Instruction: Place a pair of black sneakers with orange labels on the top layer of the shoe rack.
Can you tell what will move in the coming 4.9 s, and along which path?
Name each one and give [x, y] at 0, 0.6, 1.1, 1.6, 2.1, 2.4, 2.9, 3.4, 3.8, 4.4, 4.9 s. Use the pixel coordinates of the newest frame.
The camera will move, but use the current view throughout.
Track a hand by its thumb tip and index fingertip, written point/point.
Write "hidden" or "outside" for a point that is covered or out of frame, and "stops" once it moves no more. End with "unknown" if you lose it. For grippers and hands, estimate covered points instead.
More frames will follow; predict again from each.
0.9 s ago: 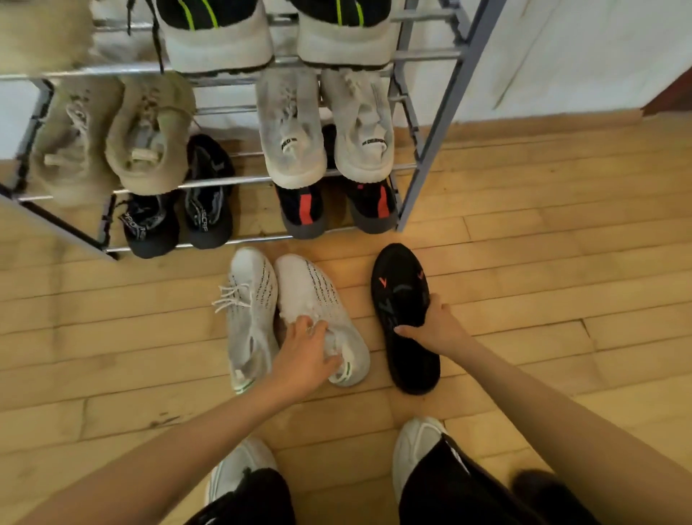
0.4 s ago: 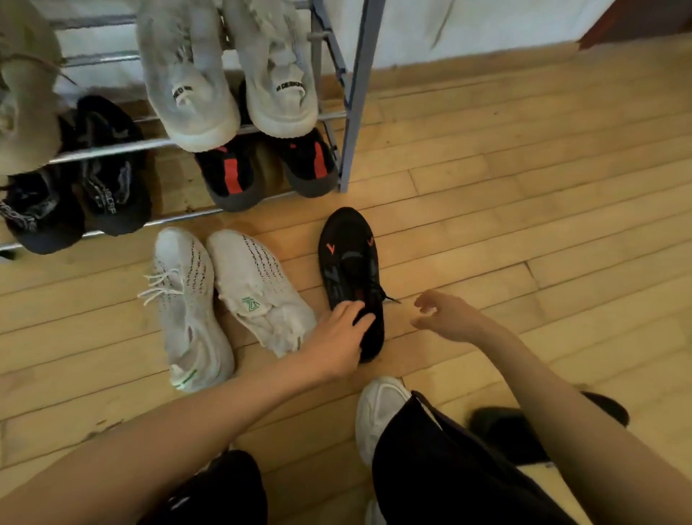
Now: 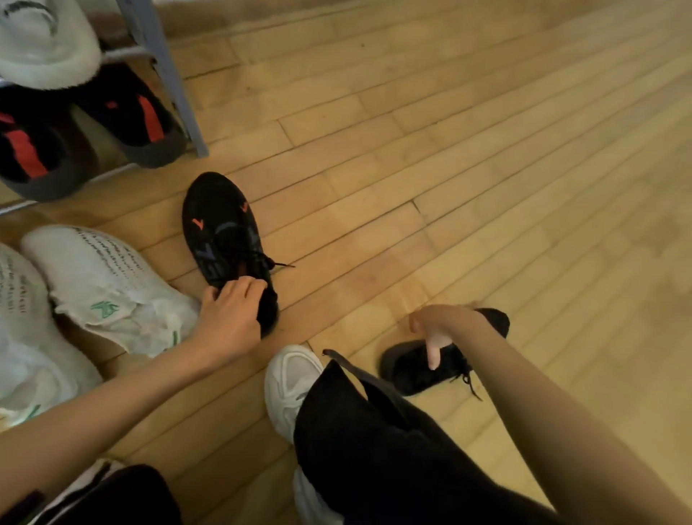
black sneaker with orange marks: [229, 251] [232, 252] [226, 257] [255, 251] [213, 222] [93, 162] hidden hidden hidden hidden hidden
black sneaker with orange marks: [443, 355] [375, 274] [318, 238] [307, 229] [280, 195] [178, 89] hidden hidden hidden hidden hidden
left hand: [252, 314]/[262, 277] [247, 311]/[256, 283] [237, 309]/[200, 265] [252, 300]/[208, 254] [213, 295]/[200, 259] [130, 274]/[97, 224] outside unknown
right hand: [430, 367]/[417, 330] [354, 265]/[342, 255] [307, 259]/[346, 255] [322, 267]/[333, 249] [298, 247]/[311, 222] [246, 198]/[253, 154] outside unknown

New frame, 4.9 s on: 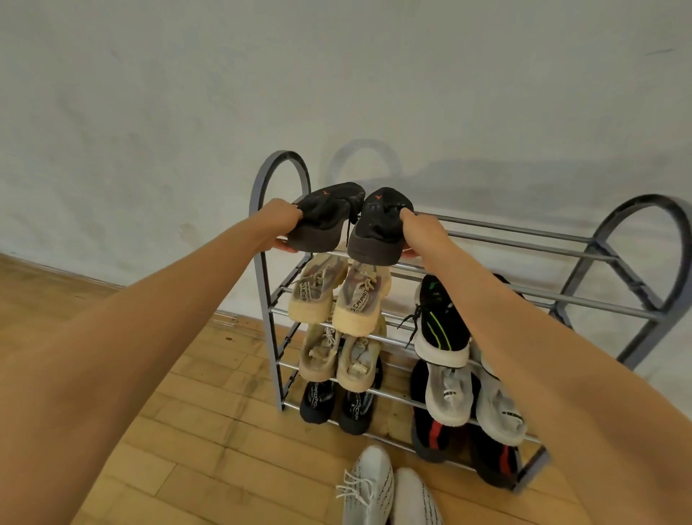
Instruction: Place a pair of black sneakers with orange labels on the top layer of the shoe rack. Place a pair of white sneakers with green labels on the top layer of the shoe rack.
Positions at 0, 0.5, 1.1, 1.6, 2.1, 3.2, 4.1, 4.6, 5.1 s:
white sneaker with green label and loose laces: [368, 494] [368, 494] [368, 494] outside outside [407, 466] [458, 247] [493, 230] [486, 238]
white sneaker with green tongue label: [415, 504] [415, 504] [415, 504] outside outside [474, 495] [551, 267] [576, 248] [570, 254]
left hand: [302, 214]/[305, 221] [375, 360]/[374, 328] [360, 523]/[342, 485] outside outside outside/[378, 499] [437, 320]/[429, 284] [474, 261]/[476, 259] [461, 248]/[467, 250]
right hand: [404, 210]/[401, 224] [415, 340]/[413, 318] [438, 516]/[448, 495] outside outside outside [565, 338]/[556, 298] [604, 285]/[582, 266] [597, 268]/[597, 261]

